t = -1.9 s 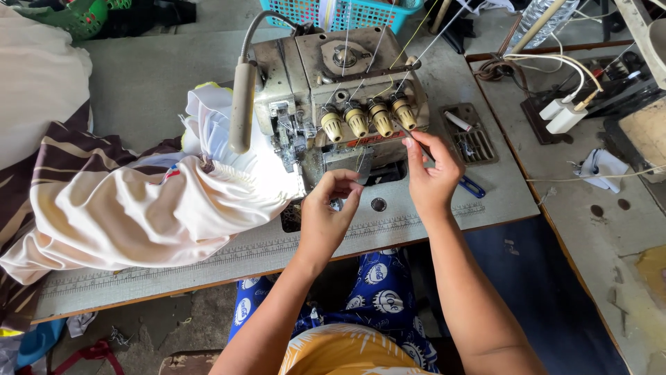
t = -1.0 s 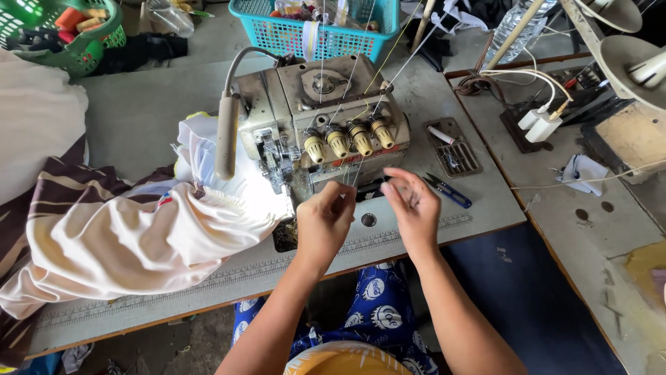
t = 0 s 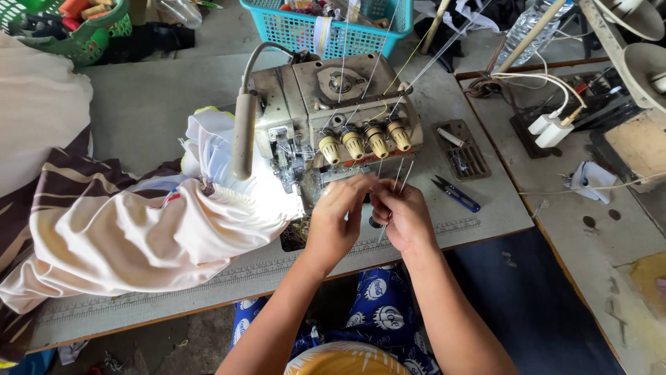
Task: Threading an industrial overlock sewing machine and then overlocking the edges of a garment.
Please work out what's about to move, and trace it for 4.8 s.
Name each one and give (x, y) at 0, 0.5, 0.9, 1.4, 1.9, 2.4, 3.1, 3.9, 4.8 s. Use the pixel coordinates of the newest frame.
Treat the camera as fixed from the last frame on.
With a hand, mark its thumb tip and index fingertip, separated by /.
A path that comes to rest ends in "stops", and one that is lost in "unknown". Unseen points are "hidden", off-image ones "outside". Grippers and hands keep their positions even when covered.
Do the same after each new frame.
metal tweezers: (396, 196) (410, 203) (415, 204) (416, 196) (414, 206) (413, 207) (419, 201) (430, 194) (411, 190)
white sewing thread: (378, 175) (387, 183) (386, 187) (387, 182) (384, 194) (392, 188) (390, 186) (395, 180) (376, 177)
left hand: (362, 191)/(378, 183) (367, 181)/(371, 179) (359, 181)/(350, 168) (374, 272)/(383, 271) (351, 208)/(357, 188) (372, 188)/(375, 187) (371, 174)/(367, 183) (364, 172)/(373, 174) (365, 231)/(333, 195)
right hand: (374, 186)/(373, 186) (386, 192)/(387, 187) (391, 192)/(388, 190) (393, 190)/(388, 191) (390, 200)/(386, 202) (391, 201)/(390, 202) (392, 199)/(391, 204) (409, 183)/(403, 186) (386, 182)/(386, 183)

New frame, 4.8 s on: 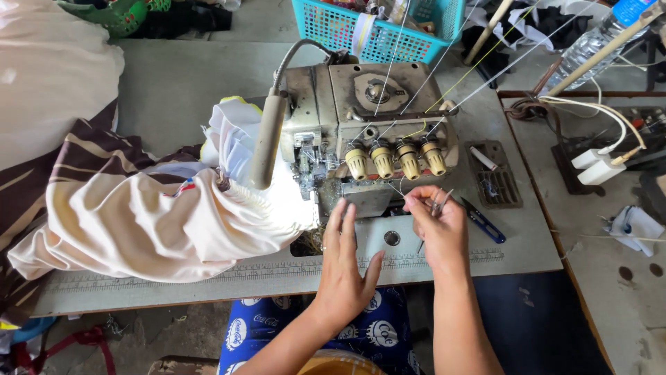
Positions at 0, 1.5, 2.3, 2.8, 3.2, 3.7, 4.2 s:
metal tweezers: (435, 211) (444, 223) (445, 235) (449, 238) (444, 225) (436, 243) (438, 247)
hinged metal front cover of the sewing machine: (366, 199) (377, 244) (378, 240) (378, 246) stops
white sewing thread: (400, 192) (413, 203) (409, 210) (414, 213) (406, 212) (395, 211) (391, 203)
left hand: (380, 251)/(353, 208) (375, 243)/(376, 210) (393, 238)/(382, 196) (395, 281)/(398, 269) (373, 237)/(374, 220) (399, 209)/(395, 207) (399, 212)/(392, 211)
right hand: (410, 199)/(409, 199) (420, 214)/(421, 210) (420, 223)/(416, 219) (426, 222)/(421, 218) (446, 239)/(434, 218) (426, 246)/(423, 225) (432, 250)/(432, 241)

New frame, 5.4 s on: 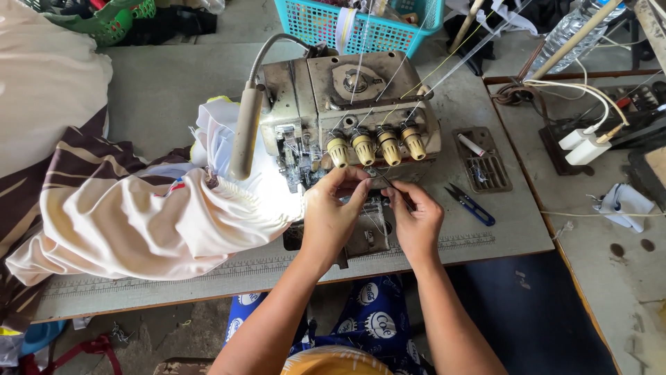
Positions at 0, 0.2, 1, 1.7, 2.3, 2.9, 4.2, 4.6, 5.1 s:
metal tweezers: (399, 192) (398, 192) (401, 196) (399, 195) (402, 199) (403, 199) (398, 205) (395, 196) (397, 207)
white sewing thread: (371, 177) (372, 177) (369, 175) (368, 174) (369, 174) (368, 174) (370, 175) (371, 177) (368, 191)
left hand: (369, 183)/(368, 179) (369, 182)/(368, 179) (366, 178)/(366, 176) (367, 177)/(365, 175) (366, 177)/(365, 174) (366, 177)/(364, 174) (367, 177)/(365, 174) (368, 180)/(367, 178) (369, 204)/(372, 201)
right hand: (391, 189)/(389, 183) (391, 189)/(390, 182) (392, 191)/(391, 184) (392, 192)/(391, 185) (392, 193)/(391, 184) (393, 193)/(392, 185) (393, 206)/(394, 198) (393, 200)/(392, 193) (398, 211)/(394, 207)

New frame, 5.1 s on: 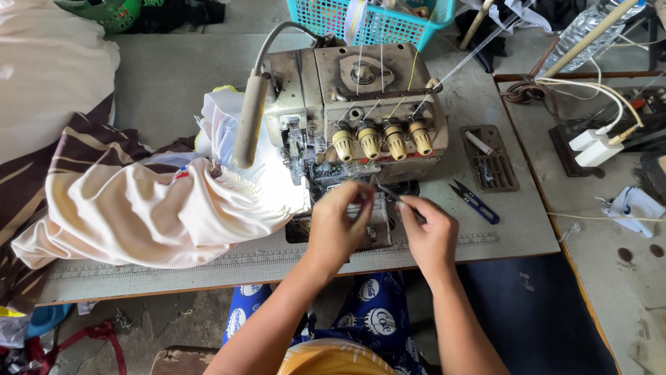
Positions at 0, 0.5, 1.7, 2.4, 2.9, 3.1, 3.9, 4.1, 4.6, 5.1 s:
metal tweezers: (402, 202) (422, 226) (416, 215) (421, 222) (423, 200) (386, 215) (396, 195) (398, 183) (400, 203) (393, 207)
white sewing thread: (373, 184) (375, 201) (390, 209) (389, 210) (389, 194) (376, 199) (381, 191) (385, 189) (381, 193) (380, 196)
left hand: (373, 197)/(376, 194) (371, 211)/(366, 204) (384, 216)/(380, 215) (389, 216)/(385, 215) (378, 196)/(376, 195) (378, 189)/(380, 189) (376, 201)/(377, 199) (377, 200)/(375, 199) stops
right hand: (402, 206)/(398, 202) (407, 227)/(410, 213) (396, 211)/(396, 214) (393, 218)/(395, 220) (402, 190)/(403, 193) (378, 209)/(375, 211) (386, 196)/(385, 195) (398, 180)/(395, 175) (383, 199)/(384, 196) (387, 201)/(384, 205)

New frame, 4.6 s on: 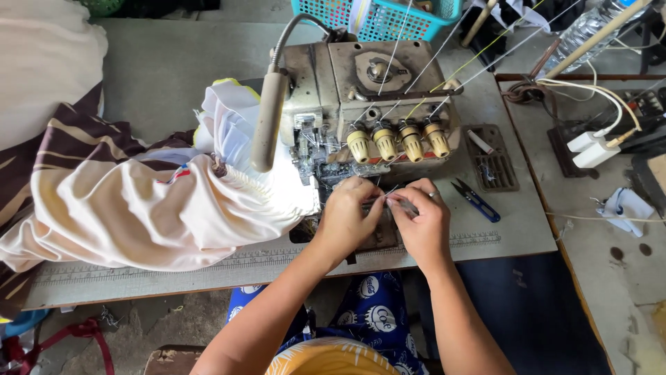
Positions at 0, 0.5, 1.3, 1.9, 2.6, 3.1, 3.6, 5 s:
metal tweezers: (408, 204) (401, 208) (404, 209) (406, 204) (406, 208) (406, 205) (436, 209) (431, 214)
white sewing thread: (388, 194) (387, 196) (389, 198) (388, 198) (388, 198) (387, 198) (391, 198) (391, 210)
left hand: (384, 200)/(379, 198) (382, 198)/(379, 196) (384, 201)/(383, 198) (382, 200)/(382, 199) (383, 199)/(383, 198) (384, 200)/(382, 199) (384, 200)/(381, 201) (376, 218)/(380, 184)
right hand: (391, 199)/(392, 197) (394, 201)/(392, 205) (392, 202)/(392, 207) (391, 204)/(388, 202) (394, 201)/(391, 196) (393, 198)/(395, 198) (429, 199)/(421, 195) (407, 210)/(409, 210)

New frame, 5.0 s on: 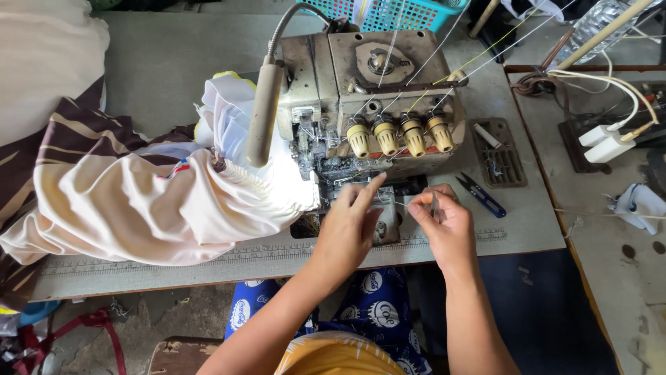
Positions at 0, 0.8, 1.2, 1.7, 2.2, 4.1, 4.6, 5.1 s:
metal tweezers: (435, 207) hidden hidden hidden (544, 61) (521, 194) stops
blue thread snips: (482, 196) (439, 208) (403, 213) (452, 204) (467, 203) stops
hinged metal front cover of the sewing machine: (380, 222) (380, 222) (380, 222) (380, 222) (380, 222) (357, 213) (346, 220) (345, 184)
white sewing thread: (393, 203) (391, 214) (382, 214) (388, 212) (385, 216) hidden hidden hidden
left hand: (378, 212)/(382, 177) (387, 227)/(386, 191) (385, 230)/(383, 188) (381, 231)/(382, 187) (381, 234)/(384, 192) unknown
right hand: (409, 203)/(412, 204) (442, 212)/(437, 196) (394, 219)/(403, 197) (448, 214)/(456, 195) (487, 63)/(480, 57) (362, 249)/(358, 231) (345, 241)/(346, 229) (358, 167)/(369, 169)

